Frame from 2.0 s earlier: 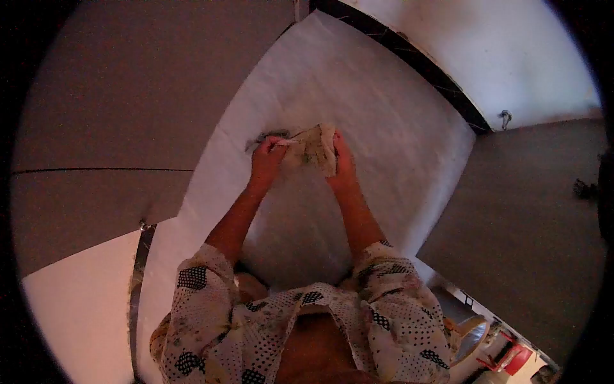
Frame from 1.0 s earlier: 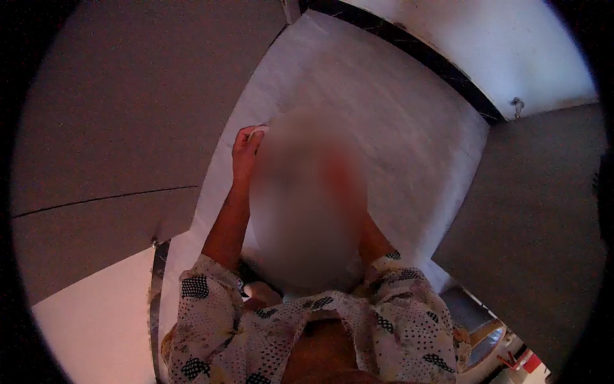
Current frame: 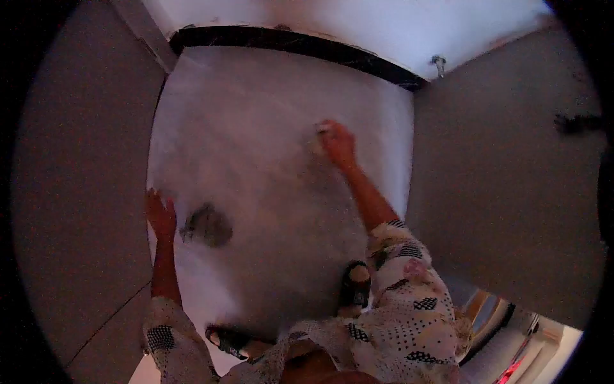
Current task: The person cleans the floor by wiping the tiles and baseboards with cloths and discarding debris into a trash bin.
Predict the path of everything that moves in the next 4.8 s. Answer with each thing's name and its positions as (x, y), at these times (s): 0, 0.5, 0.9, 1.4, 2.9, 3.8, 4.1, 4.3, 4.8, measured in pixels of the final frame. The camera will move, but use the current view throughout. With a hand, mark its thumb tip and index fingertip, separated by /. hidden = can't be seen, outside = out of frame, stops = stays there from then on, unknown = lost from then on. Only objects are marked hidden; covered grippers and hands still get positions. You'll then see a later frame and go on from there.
beige stained cloth: (322, 134) (371, 87) (323, 71) (242, 41) (242, 97) (332, 47) (214, 74) (208, 134) (410, 128)
left hand: (168, 201)/(157, 190) (182, 233)/(159, 220) (200, 233)/(179, 215) (200, 243)/(180, 223) (176, 145)/(166, 124) (192, 116)/(184, 97) (189, 128)/(184, 110) (189, 136)/(185, 118) (193, 121)/(189, 104)
right hand: (321, 134)/(321, 126) (366, 89)/(375, 85) (308, 77)/(321, 65) (236, 55)/(241, 42) (253, 102)/(244, 90) (327, 55)/(331, 46) (223, 77)/(216, 70) (220, 141)/(211, 138) (397, 130)/(410, 124)

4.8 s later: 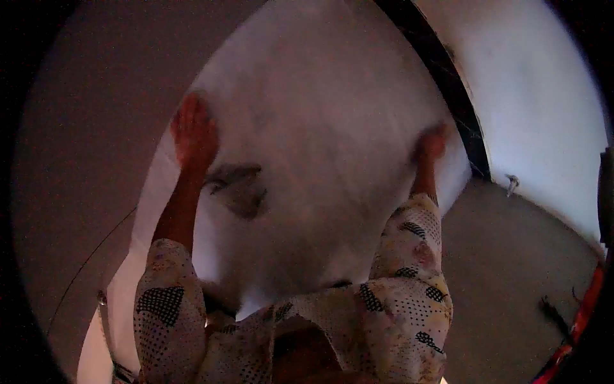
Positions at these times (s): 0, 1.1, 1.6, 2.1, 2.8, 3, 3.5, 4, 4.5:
beige stained cloth: (439, 130) (464, 195) (365, 52) (307, 123) (319, 102) (340, 128) (351, 144) (396, 165) (424, 188)
dark grey rag: (240, 189) (240, 189) (240, 189) (251, 134) (256, 127) (265, 124) (267, 132) (253, 138) (226, 155)
left hand: (205, 122)/(197, 101) (205, 116)/(198, 94) (204, 64)/(198, 47) (253, 146)/(263, 127) (261, 132)/(268, 120) (274, 132)/(282, 120) (270, 143)/(280, 127) (255, 147)/(264, 133) (238, 165)/(244, 146)
right hand: (426, 129)/(440, 125) (457, 197)/(466, 193) (364, 63)/(364, 51) (315, 135)/(315, 122) (318, 113)/(318, 104) (344, 136)/(342, 127) (347, 155)/(348, 144) (396, 162)/(404, 157) (411, 187)/(421, 187)

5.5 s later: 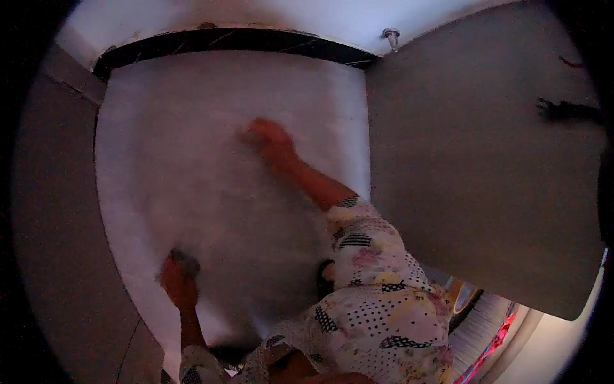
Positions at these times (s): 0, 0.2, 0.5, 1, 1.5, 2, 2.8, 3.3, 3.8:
beige stained cloth: (251, 135) (354, 82) (367, 98) (384, 110) (397, 92) (394, 191) (394, 186) (237, 219) (374, 225)
dark grey rag: (182, 265) (185, 241) (161, 294) (160, 311) (150, 301) (173, 272) (173, 276) (177, 290) (176, 291)
left hand: (185, 274)/(176, 255) (187, 248)/(175, 231) (162, 303)/(153, 288) (160, 316)/(152, 301) (150, 312)/(142, 298) (177, 287)/(167, 267) (175, 288)/(165, 269) (178, 298)/(167, 280) (176, 300)/(165, 282)
right hand: (264, 139)/(252, 131) (344, 95)/(349, 86) (348, 113)/(358, 100) (370, 125)/(379, 111) (390, 111)/(395, 102) (379, 172)/(385, 156) (380, 192)/(390, 179) (249, 225)/(239, 215) (361, 238)/(369, 230)

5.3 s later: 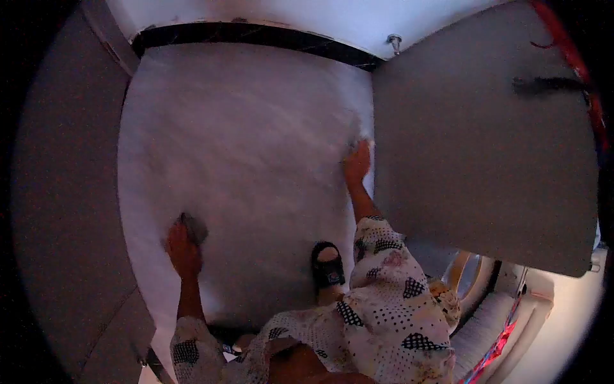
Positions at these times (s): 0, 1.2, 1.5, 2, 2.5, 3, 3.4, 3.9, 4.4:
beige stained cloth: (360, 142) (260, 174) (323, 173) (301, 150) (338, 142) (244, 135) (290, 52) (226, 35) (187, 101)
dark grey rag: (190, 230) (199, 254) (210, 217) (219, 213) (219, 210) (220, 223) (228, 220) (242, 206) (244, 198)
left hand: (189, 243)/(182, 223) (197, 261)/(193, 244) (211, 228)/(207, 209) (218, 224)/(214, 207) (222, 224)/(217, 204) (223, 236)/(219, 218) (230, 233)/(227, 216) (244, 217)/(242, 201) (248, 208)/(244, 195)
right hand: (353, 151)/(361, 140) (264, 184)/(259, 173) (327, 180)/(327, 169) (298, 166)/(298, 152) (336, 142)/(342, 132) (254, 141)/(249, 127) (280, 61)/(285, 51) (221, 47)/(223, 39) (199, 112)/(190, 106)

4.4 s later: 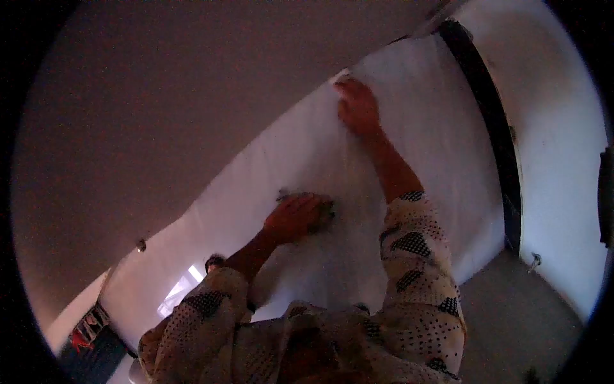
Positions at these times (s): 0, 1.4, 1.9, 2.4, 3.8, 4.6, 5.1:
beige stained cloth: (342, 79) (421, 212) (324, 255) (298, 256) (341, 279) (327, 270) (360, 227)
dark grey rag: (314, 209) (275, 169) (304, 253) (284, 262) (311, 292) (293, 301) (293, 301)
left hand: (310, 221)/(317, 207) (280, 184)/(273, 163) (283, 253)/(293, 244) (277, 261)/(283, 251) (300, 290)/(316, 290) (168, 276)/(167, 267) (143, 280)/(135, 265)
right hand: (344, 100)/(340, 87) (405, 222)/(409, 211) (334, 264)/(332, 256) (303, 269)/(298, 259) (339, 286)/(343, 280) (323, 279)/(325, 272) (344, 235)/(351, 225)

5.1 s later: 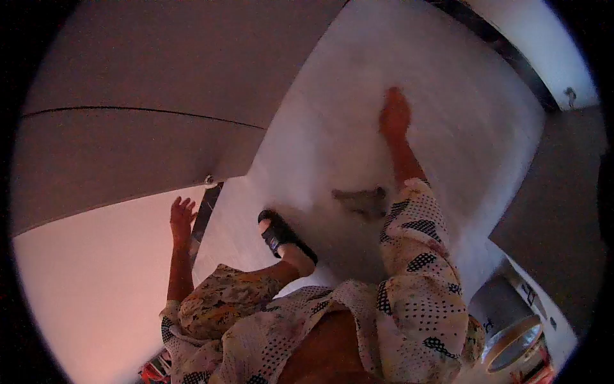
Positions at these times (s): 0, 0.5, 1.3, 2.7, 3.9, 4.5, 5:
beige stained cloth: (393, 92) (347, 176) (367, 187) (414, 221) (431, 149) (420, 98) (376, 204)
grey door with black line: (168, 82) (156, 78) (206, 69) (347, 52) (540, 62) stops
left hand: (184, 207)/(179, 197) (168, 184)/(162, 173) (245, 255)/(246, 236) (454, 275)/(455, 253) (299, 232)/(302, 227) (299, 232)/(301, 227) (306, 221)/(308, 217)
right hand: (384, 108)/(384, 93) (358, 183)/(350, 174) (377, 200)/(368, 188) (414, 235)/(412, 231) (421, 165)/(425, 152) (408, 107)/(410, 92) (384, 216)/(372, 210)

